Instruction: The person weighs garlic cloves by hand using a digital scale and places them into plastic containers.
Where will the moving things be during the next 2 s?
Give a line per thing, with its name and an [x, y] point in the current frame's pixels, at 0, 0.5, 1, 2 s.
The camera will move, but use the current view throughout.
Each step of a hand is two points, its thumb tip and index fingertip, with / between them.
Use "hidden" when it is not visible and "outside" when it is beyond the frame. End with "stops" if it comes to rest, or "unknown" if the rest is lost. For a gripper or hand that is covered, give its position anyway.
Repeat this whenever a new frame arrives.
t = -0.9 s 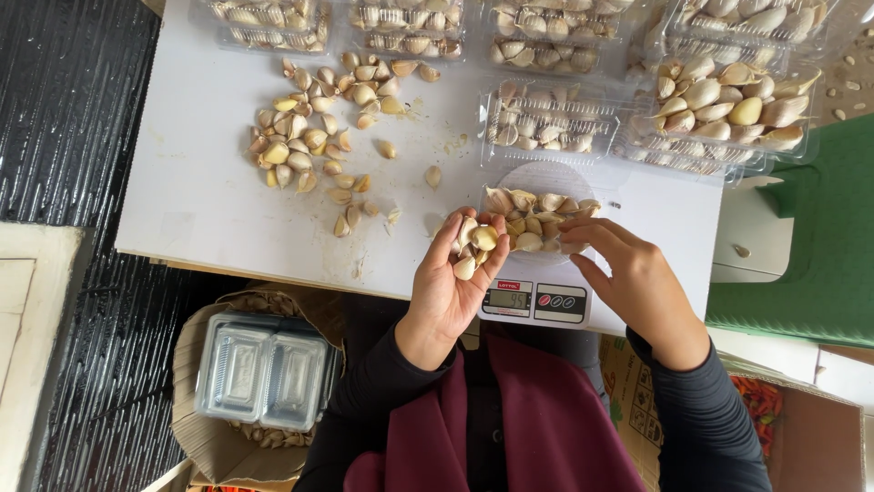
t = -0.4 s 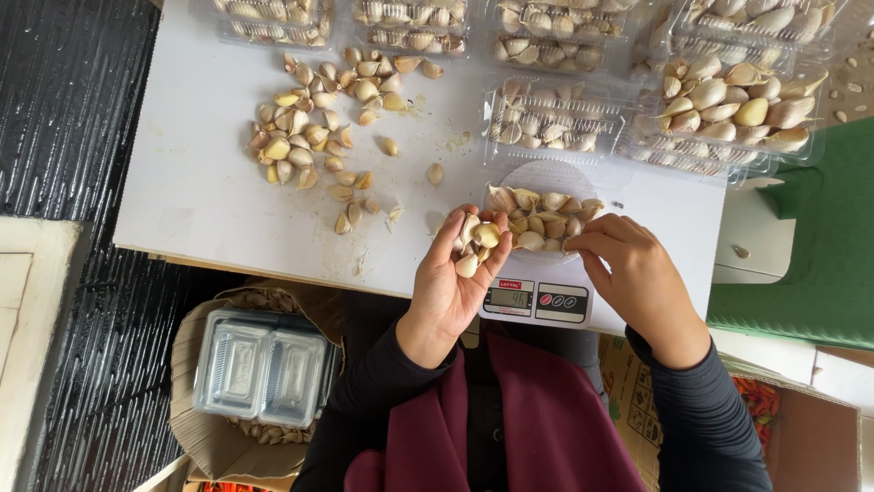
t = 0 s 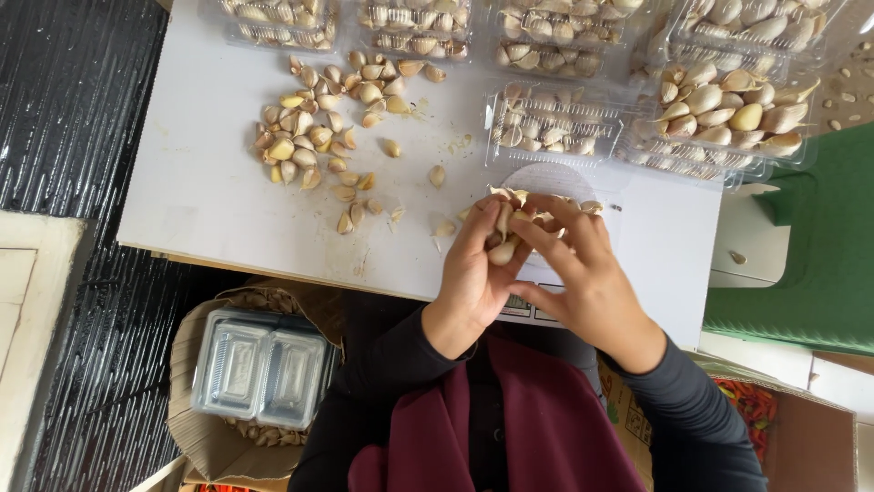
handful of garlic cloves: [503, 235] [525, 235] [533, 235] [504, 231]
pale garlic cloves: hidden hidden [570, 213] [596, 239]
left hand: [494, 203]/[503, 202] [516, 210]/[520, 213] [531, 213]/[532, 210] [495, 216]/[495, 208]
right hand: [499, 277]/[512, 214] [526, 228]/[530, 204] [559, 214]/[564, 193] [583, 239]/[590, 223]

